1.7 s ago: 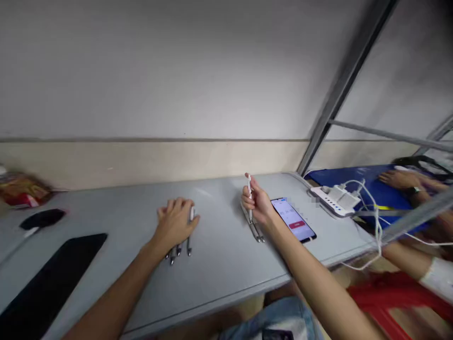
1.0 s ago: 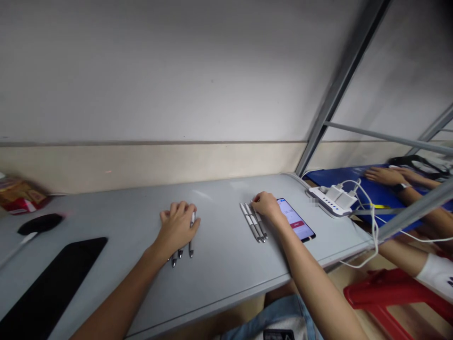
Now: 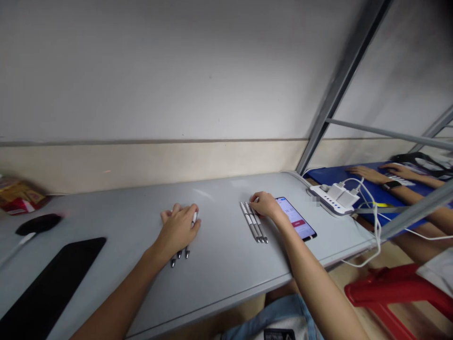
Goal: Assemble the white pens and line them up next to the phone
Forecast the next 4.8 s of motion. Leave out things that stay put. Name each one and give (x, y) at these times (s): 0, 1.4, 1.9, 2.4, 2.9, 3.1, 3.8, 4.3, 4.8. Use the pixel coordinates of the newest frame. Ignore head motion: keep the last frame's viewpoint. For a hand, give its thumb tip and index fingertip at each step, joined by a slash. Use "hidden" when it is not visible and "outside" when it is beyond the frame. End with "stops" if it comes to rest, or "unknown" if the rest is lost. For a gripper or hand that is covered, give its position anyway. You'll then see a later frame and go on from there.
white pen with grey grip: (191, 233) (217, 210) (216, 210) (214, 208) (214, 209) (215, 207) (215, 209) (215, 208) (221, 201)
left hand: (199, 220)/(198, 218) (208, 214)/(210, 215) (206, 213)/(208, 219) (198, 214)/(202, 220) (204, 211)/(205, 217) (205, 212)/(206, 216) (205, 213)/(206, 215) (203, 212)/(203, 220) (200, 211)/(205, 209)
right hand: (252, 206)/(251, 206) (230, 201)/(235, 216) (228, 203)/(231, 219) (225, 209)/(223, 203) (227, 206)/(227, 211) (227, 209)/(225, 203) (228, 205)/(227, 212) (231, 209)/(223, 207) (240, 200)/(234, 198)

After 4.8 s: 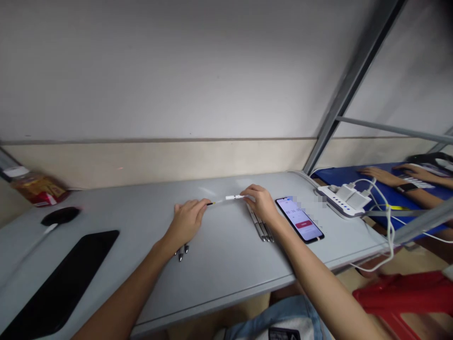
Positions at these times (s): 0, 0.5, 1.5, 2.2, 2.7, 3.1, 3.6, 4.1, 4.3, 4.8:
white pen with grey grip: (226, 199) (222, 206) (221, 206) (220, 207) (221, 208) (220, 207) (221, 210) (256, 197) stops
left hand: (206, 208)/(211, 206) (211, 210)/(214, 212) (212, 211)/(213, 213) (211, 211)/(214, 213) (212, 212)/(215, 213) (212, 212)/(213, 217) (205, 210)/(209, 214) (204, 208)/(204, 205) (198, 208)/(198, 205) (195, 210)/(195, 207)
right hand: (246, 199)/(239, 196) (236, 206)/(230, 204) (232, 211)/(231, 202) (235, 204)/(236, 212) (233, 211)/(233, 207) (232, 209)/(231, 209) (232, 207)/(230, 217) (255, 182)/(253, 175) stops

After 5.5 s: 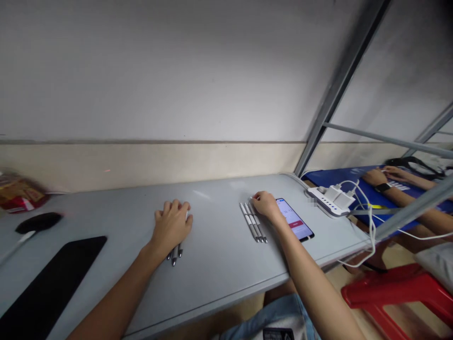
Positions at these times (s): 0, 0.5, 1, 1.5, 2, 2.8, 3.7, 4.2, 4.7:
white pen with grey grip: (181, 246) (181, 246) (185, 234) (187, 231) (188, 232) (215, 214) (215, 209) stops
left hand: (190, 215)/(188, 212) (191, 215)/(189, 212) (192, 216)/(191, 214) (193, 219)/(194, 215) (195, 219)/(197, 215) (217, 218)/(219, 214) (200, 213)/(204, 219) (200, 213)/(203, 218) (205, 212)/(205, 217)
right hand: (253, 201)/(252, 201) (258, 208)/(254, 206) (257, 208)/(253, 204) (258, 208)/(253, 205) (257, 207)/(253, 203) (221, 209)/(217, 202) (228, 202)/(230, 218) (228, 204)/(227, 207) (228, 210)/(227, 203)

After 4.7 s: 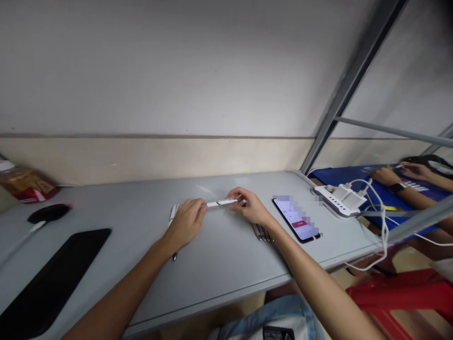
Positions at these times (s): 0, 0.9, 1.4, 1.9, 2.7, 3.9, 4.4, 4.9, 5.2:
white pen with grey grip: (217, 203) (218, 205) (225, 198) (219, 205) (216, 204) (217, 206) (215, 207) (212, 207) (245, 201)
left hand: (207, 208)/(206, 213) (207, 209)/(207, 217) (202, 207)/(209, 205) (208, 210)/(211, 211) (207, 210)/(209, 212) (207, 210)/(209, 213) (206, 211)/(206, 217) (194, 214)/(201, 219) (208, 209)/(213, 209)
right hand: (230, 207)/(229, 200) (235, 204)/(230, 204) (246, 197)/(237, 194) (234, 204)/(225, 201) (229, 207)/(228, 204) (230, 209)/(230, 206) (229, 209)/(225, 208) (225, 208)/(225, 212) (245, 183)/(241, 187)

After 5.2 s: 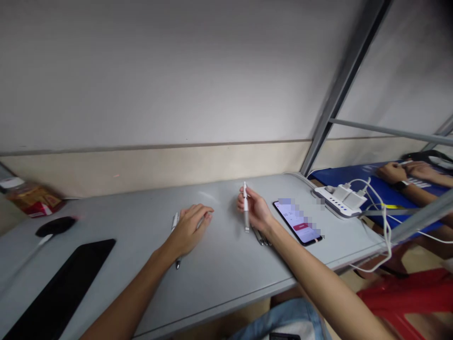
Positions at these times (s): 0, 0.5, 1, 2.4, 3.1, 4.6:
white pen with grey grip: (246, 206) (254, 204) (254, 203) (247, 222) (248, 223) hidden
white pen with grey grip: (178, 263) (178, 263) (178, 263) (178, 263) (178, 263) (216, 215)
left hand: (210, 216)/(215, 215) (200, 213)/(199, 212) (197, 216)/(197, 212) (199, 217)/(199, 213) (198, 217)/(198, 214) (215, 220)/(215, 215)
right hand: (245, 189)/(242, 193) (252, 186)/(250, 182) (252, 185)/(250, 182) (240, 206)/(239, 205) (242, 206)/(240, 205) (226, 211)/(225, 210)

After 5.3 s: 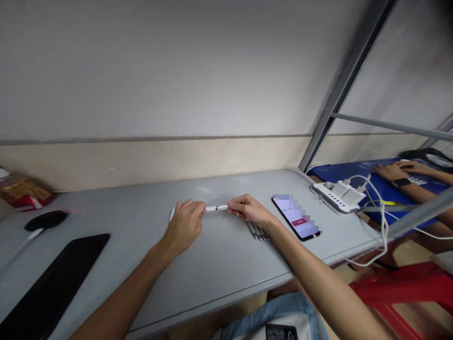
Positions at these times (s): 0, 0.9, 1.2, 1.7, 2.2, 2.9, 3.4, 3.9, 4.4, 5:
left hand: (200, 211)/(203, 218) (204, 209)/(204, 214) (206, 209)/(206, 214) (207, 210)/(208, 210) (205, 211)/(210, 210) (204, 211)/(210, 209) (208, 213)/(208, 217) stops
right hand: (227, 205)/(230, 215) (228, 208)/(227, 202) (229, 207)/(227, 203) (229, 204)/(225, 201) (239, 204)/(234, 203) (240, 202)/(233, 200) (229, 209)/(224, 206) (228, 208)/(229, 209) (229, 209)/(229, 205) (228, 210)/(227, 203)

